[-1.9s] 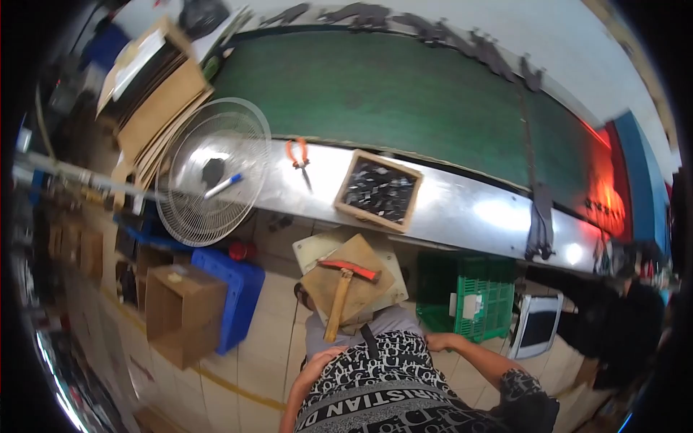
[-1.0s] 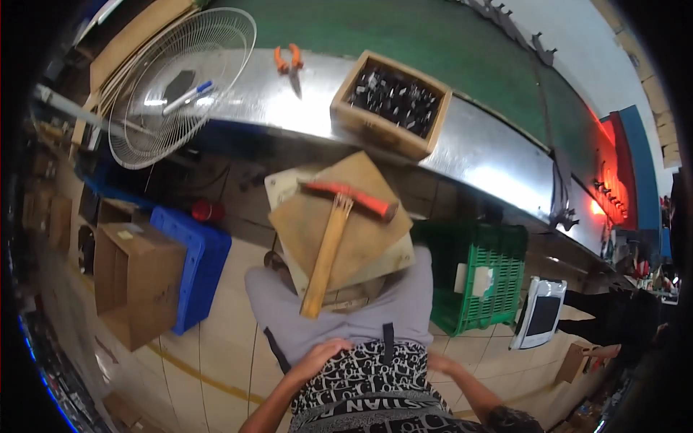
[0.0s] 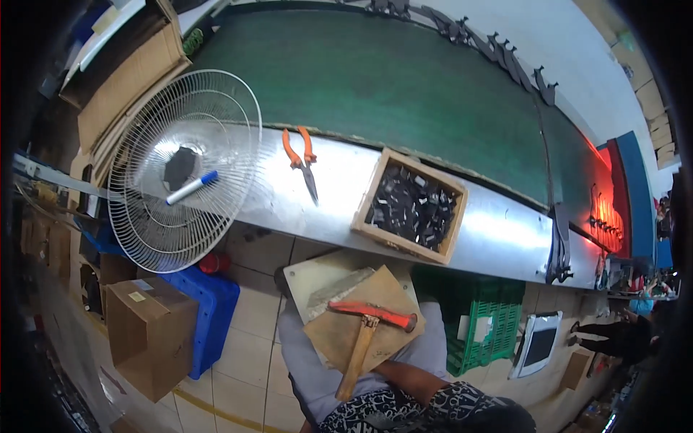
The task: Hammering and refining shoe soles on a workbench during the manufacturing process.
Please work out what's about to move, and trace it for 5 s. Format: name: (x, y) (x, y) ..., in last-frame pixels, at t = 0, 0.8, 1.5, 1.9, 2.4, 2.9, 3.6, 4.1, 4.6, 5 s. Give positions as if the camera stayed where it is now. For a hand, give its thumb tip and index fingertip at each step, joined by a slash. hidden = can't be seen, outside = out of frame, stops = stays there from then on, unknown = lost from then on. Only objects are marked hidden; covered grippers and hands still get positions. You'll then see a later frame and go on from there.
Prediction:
red-headed hammer with wooden handle: (363, 340) (363, 340) (352, 340) (357, 360) (353, 336) (487, 370) (481, 374) (496, 337) (505, 347) (502, 352)
square brown pad: (364, 323) (364, 323) (357, 324) (357, 342) (359, 314) (356, 324) stops
dark high-heeled shoe sole: (560, 242) (560, 242) (560, 242) (560, 242) (560, 242) (560, 242) (574, 236) (564, 311) (352, 355) (400, 341)
left hand: (305, 388)/(307, 386) (267, 334)/(267, 304) (289, 286)/(312, 278) (282, 309)/(306, 293) (282, 277)/(291, 260) (494, 248)/(500, 226) (571, 222)/(566, 211) (525, 172)/(541, 173) (338, 288)/(334, 273) (392, 258)/(390, 233)
right hand: (375, 379)/(378, 375) (418, 309)/(419, 302) (394, 305)/(385, 290) (373, 325)/(384, 304) (308, 327)/(316, 295) (451, 368)/(459, 342) (452, 371)/(453, 362) (470, 328)/(470, 328) (479, 331)/(478, 331) (468, 335)/(464, 338)

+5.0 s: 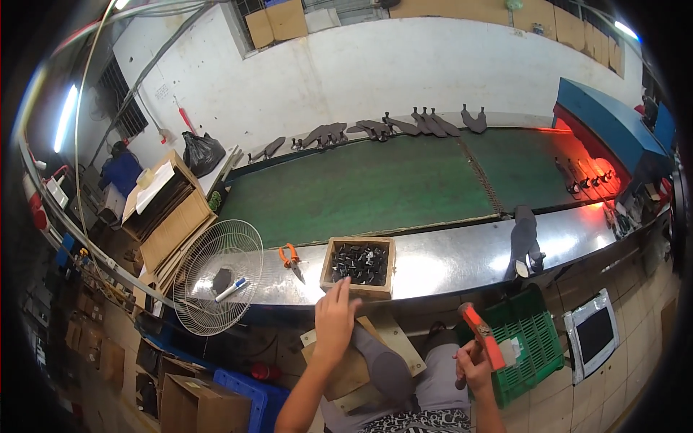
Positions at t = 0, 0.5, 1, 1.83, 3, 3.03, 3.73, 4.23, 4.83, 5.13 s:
red-headed hammer with wooden handle: (479, 346) (442, 307) (385, 324) (406, 350) (353, 325) (352, 325) (346, 336) (356, 352) (414, 380) (383, 355)
dark high-heeled shoe sole: (378, 357) (378, 357) (378, 357) (378, 357) (363, 381) (363, 382) (365, 385) (359, 385) stops
small black heel tip: hidden hidden (347, 340) (365, 370) (339, 341) (339, 341) hidden hidden (339, 344) (338, 342)
left hand: (358, 301)/(349, 284) (352, 266)/(351, 263) (336, 339)/(332, 331) (364, 378)/(355, 368) (340, 343)/(338, 333) (340, 344)/(338, 334) (343, 349)/(336, 336) (341, 352)/(339, 338) (353, 359)/(317, 327) (354, 360)/(304, 326)
right hand: (458, 350)/(457, 355) (422, 311)/(419, 304) (353, 339)/(350, 329) (374, 371)/(369, 362) (350, 340)/(345, 328) (351, 340)/(345, 329) (347, 346)/(345, 336) (350, 367)/(348, 348) (366, 386)/(362, 372) (368, 372)/(368, 361)

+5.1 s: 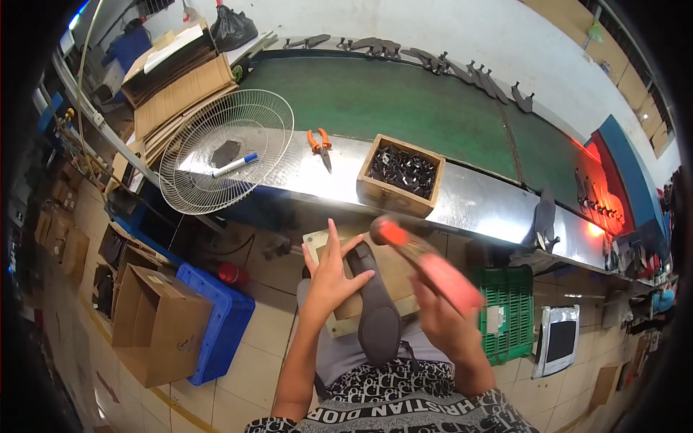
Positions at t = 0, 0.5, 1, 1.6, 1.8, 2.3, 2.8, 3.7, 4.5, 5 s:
red-headed hammer with wooden handle: (429, 275) (416, 256) (385, 284) (385, 284) (385, 284) (385, 284) (385, 284) (385, 284) (520, 305) (494, 270)
dark high-heeled shoe sole: (376, 303) (387, 342) (399, 397) (404, 414) (407, 415) (412, 370) (223, 149) (212, 145) stops
dark high-heeled shoe sole: (547, 219) (547, 219) (547, 219) (547, 219) (547, 219) (547, 219) (547, 219) (451, 252) (392, 300) (392, 292)
small black heel tip: (363, 250) (371, 293) (413, 350) (442, 376) (448, 376) (419, 317) hidden hidden hidden hidden
left hand: (373, 276)/(328, 221) (377, 305)/(380, 290) (415, 370)/(424, 363) (433, 395)/(438, 393) (437, 396)/(437, 396) (416, 337)/(412, 337) (168, 151)/(147, 150) (461, 273)/(455, 200) (391, 221)/(368, 197) (381, 163)/(380, 154)
right hand: (410, 290)/(411, 277) (409, 270)/(413, 245) (422, 358)/(405, 338) (448, 381)/(431, 368) (451, 381)/(437, 369) (448, 337)/(427, 316) (547, 248)/(557, 250) (474, 264)/(476, 241) (495, 307)/(496, 321) (472, 282)/(469, 268)

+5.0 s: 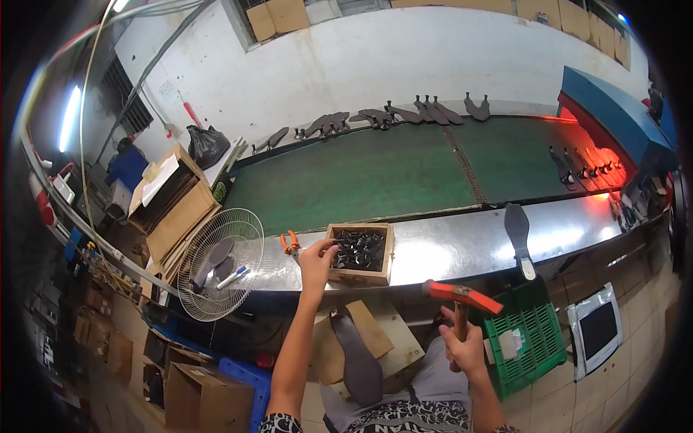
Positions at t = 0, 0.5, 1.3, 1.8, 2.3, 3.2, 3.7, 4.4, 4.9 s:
red-headed hammer with wooden handle: (461, 312) (402, 317) (346, 300) (332, 324) (354, 324) (348, 338) (363, 333) (352, 351) (352, 351)
dark high-heeled shoe sole: (356, 355) (356, 355) (370, 359) (379, 364) (377, 361) (384, 359) (387, 360) outside outside
small black heel tip: (335, 248) (362, 341) (339, 322) (342, 322) (344, 323) (345, 326) (346, 328) (369, 401) outside
left hand: (335, 249)/(333, 242) (350, 349)/(351, 337) (345, 329)/(337, 317) (346, 331)/(339, 319) (347, 329)/(342, 318) (357, 338)/(322, 305) (349, 335)/(346, 321) (372, 416)/(383, 409) outside
right hand: (442, 329)/(442, 316) (371, 350)/(365, 332) (349, 322)/(346, 312) (352, 329)/(340, 318) (365, 346)/(360, 322) (366, 353)/(352, 329) (376, 352)/(368, 328) (374, 409)/(358, 396) outside/(391, 428)

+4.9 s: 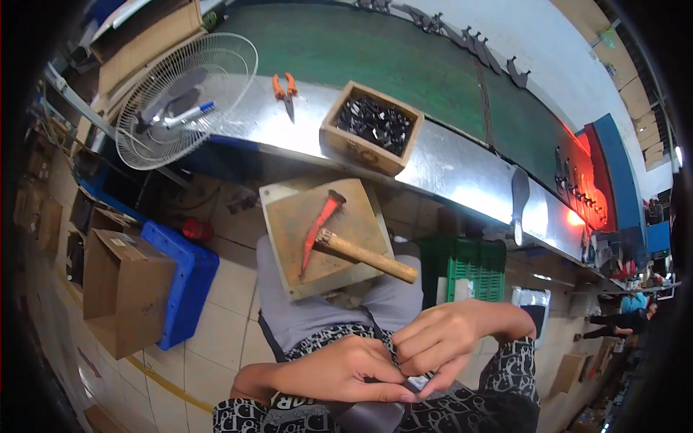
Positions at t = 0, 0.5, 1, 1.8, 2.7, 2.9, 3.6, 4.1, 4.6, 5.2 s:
red-headed hammer with wooden handle: (340, 246) (340, 246) (340, 246) (340, 240) (445, 261) (444, 256) (455, 247) (452, 237) (381, 171) (334, 197)
dark high-heeled shoe sole: (376, 409) (179, 106) (189, 94) stops
dark high-heeled shoe sole: (519, 204) (512, 199) (519, 204) (292, 256) (347, 247) (347, 247) (347, 247) (347, 247) (341, 249) (351, 272)
small black heel tip: hidden hidden hidden hidden hidden (366, 112) (408, 263) (399, 270) (343, 189) (336, 200)
left hand: (402, 400)/(405, 393) (128, 89)/(114, 92) (350, 194)/(346, 160) (305, 251)/(286, 218) (358, 120)/(366, 113) (361, 117)/(361, 113) (399, 265)/(380, 200) (391, 278)/(394, 260) (334, 195)/(324, 172) (328, 219)/(325, 203)
right hand: (422, 391)/(408, 372) (512, 228)/(528, 226) (509, 219)/(519, 213) (357, 265)/(378, 255) (429, 267)/(431, 276) (431, 262)/(430, 268) (407, 270)/(406, 243) (404, 279)/(402, 261) (360, 205)/(362, 191) (344, 215)/(339, 199)

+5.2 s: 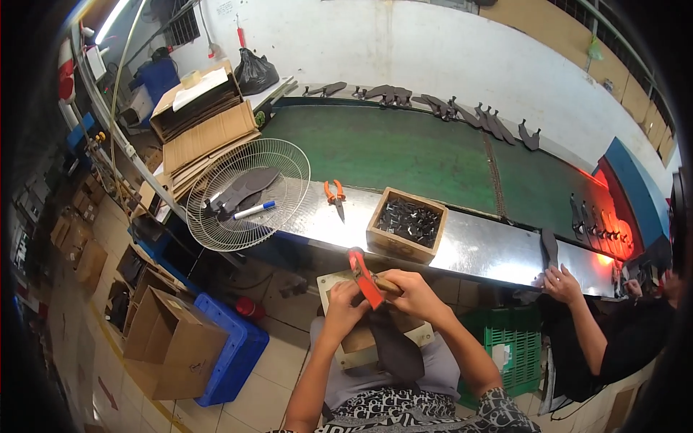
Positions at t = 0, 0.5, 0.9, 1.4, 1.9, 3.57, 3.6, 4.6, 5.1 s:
red-headed hammer with wooden handle: (375, 281) (377, 276) (395, 299) (421, 306) (413, 284) (390, 310) stops
square brown pad: (374, 323) (374, 323) (374, 323) (374, 323) (407, 334) (410, 346) stops
dark high-heeled shoe sole: (391, 342) (392, 336) (390, 338) (387, 335) (390, 360) outside outside outside outside
small black heel tip: (377, 284) (373, 291) (372, 293) (372, 294) (377, 318) (446, 407) (446, 407) (434, 400) (444, 412)
left hand: (370, 300)/(368, 287) (374, 298)/(372, 285) (377, 300)/(374, 288) (378, 313)/(345, 265) (378, 325)/(374, 315) (435, 423)/(439, 419) (435, 423)/(439, 418) (426, 417)/(428, 412) (434, 426)/(435, 421)
right hand: (383, 295)/(379, 283) (390, 295)/(387, 286) (407, 321)/(403, 296) (417, 330)/(418, 298) (421, 309)/(421, 280) (448, 413)/(438, 399) (448, 412)/(437, 398) (436, 403)/(425, 390) (449, 416)/(435, 404)

